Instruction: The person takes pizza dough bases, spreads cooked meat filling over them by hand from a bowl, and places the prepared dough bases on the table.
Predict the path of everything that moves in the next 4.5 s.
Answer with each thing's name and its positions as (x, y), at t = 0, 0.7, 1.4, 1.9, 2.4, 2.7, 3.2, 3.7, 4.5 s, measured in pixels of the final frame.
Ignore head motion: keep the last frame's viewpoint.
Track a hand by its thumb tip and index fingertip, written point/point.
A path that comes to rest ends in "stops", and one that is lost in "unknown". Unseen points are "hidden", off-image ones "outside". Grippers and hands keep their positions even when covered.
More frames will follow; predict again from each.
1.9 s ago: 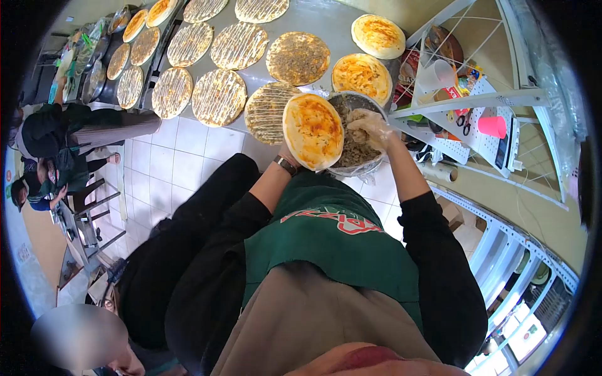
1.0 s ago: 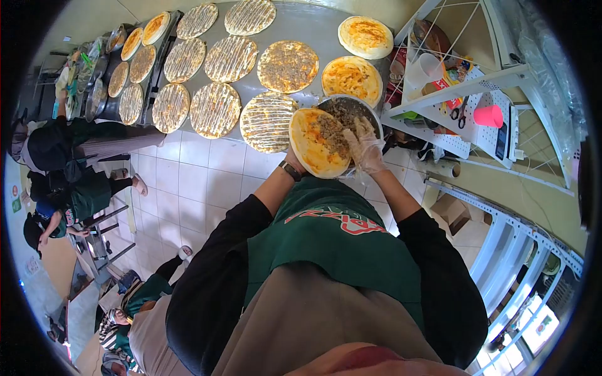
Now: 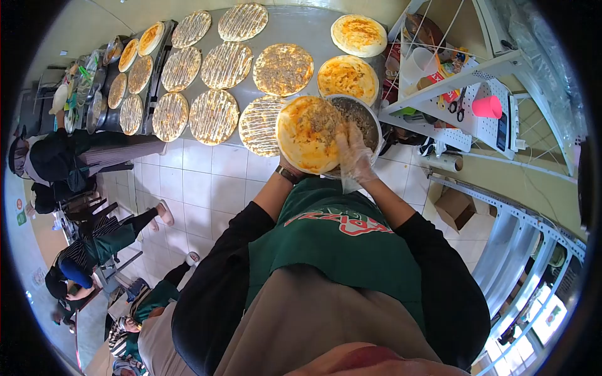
round sauced pizza base: (311, 134) (301, 141) (305, 132) (307, 140) (310, 143) (316, 145) (312, 130) (324, 128) (291, 136)
left hand: (286, 129)/(310, 120) (274, 128)/(295, 116) (285, 117)/(304, 105) (289, 123)/(310, 112) (292, 124)/(311, 114) (297, 124)/(317, 115) (294, 122)/(312, 113) (293, 119)/(315, 111) (277, 119)/(298, 110)
right hand: (332, 148)/(340, 125) (337, 138)/(344, 115) (329, 132)/(325, 119) (333, 146)/(338, 123) (324, 147)/(325, 116) (331, 127)/(341, 106) (332, 161)/(342, 128) (372, 116)/(344, 114) (333, 138)/(332, 131)

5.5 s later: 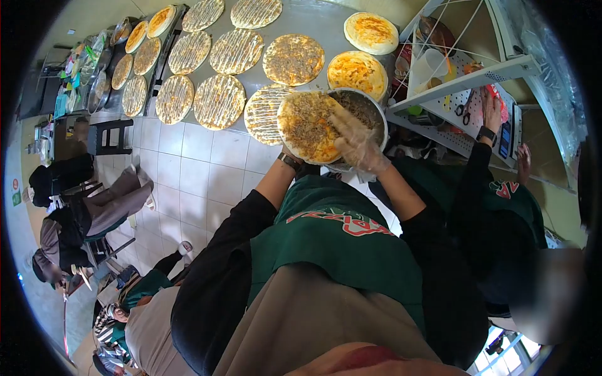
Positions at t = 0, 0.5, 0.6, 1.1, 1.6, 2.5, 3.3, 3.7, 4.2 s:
right hand: (340, 137)/(340, 113) (337, 127)/(344, 103) (345, 120)/(355, 101) (374, 110)/(353, 115) (345, 139)/(346, 128) (347, 128)/(338, 118) (325, 142)/(336, 116) (335, 136)/(348, 110) (325, 150)/(330, 115)

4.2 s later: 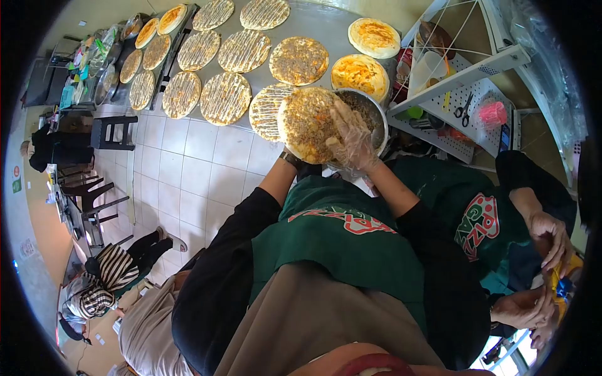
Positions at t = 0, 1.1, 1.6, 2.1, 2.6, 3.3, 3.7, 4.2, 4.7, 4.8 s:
round sauced pizza base: (312, 125) (318, 119) (318, 116) (320, 115) (308, 43) (320, 21) stops
left hand: (296, 113)/(319, 105) (308, 110)/(325, 104) (305, 106)/(324, 100) (298, 102)/(321, 95) (286, 31)/(304, 26) (286, 14)/(309, 14) (260, 12)/(273, 18) (134, 74)/(145, 65) (132, 51)/(139, 44) (136, 47)/(141, 40)
right hand: (327, 144)/(333, 110) (359, 122)/(363, 116) (348, 136)/(350, 131) (363, 96)/(363, 97) (346, 127)/(350, 116) (344, 122)/(347, 115) (342, 124)/(343, 113) (327, 109)/(332, 98) (253, 60)/(263, 57) (255, 59)/(265, 56)

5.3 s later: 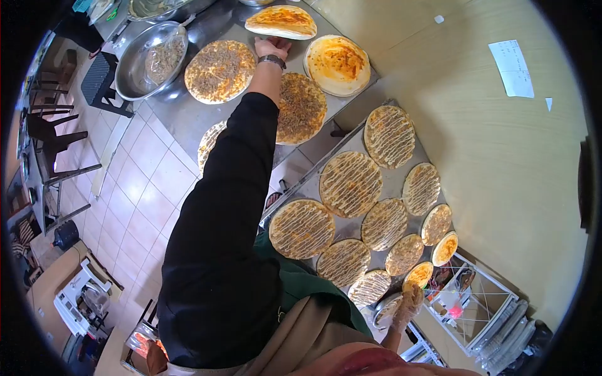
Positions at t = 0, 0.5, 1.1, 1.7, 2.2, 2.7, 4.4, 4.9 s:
right hand: (409, 292)/(415, 286) (404, 303)/(409, 301) (396, 316)/(393, 316) (386, 297)/(393, 298) (395, 305)/(404, 301) (393, 312)/(399, 307) (397, 324)/(403, 316) (412, 322)/(409, 311)

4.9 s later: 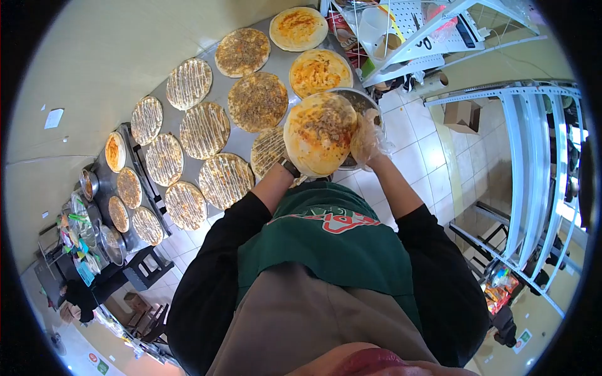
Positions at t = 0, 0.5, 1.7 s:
right hand: (365, 112)/(341, 111) (352, 145)/(349, 124) (337, 127)/(336, 114)

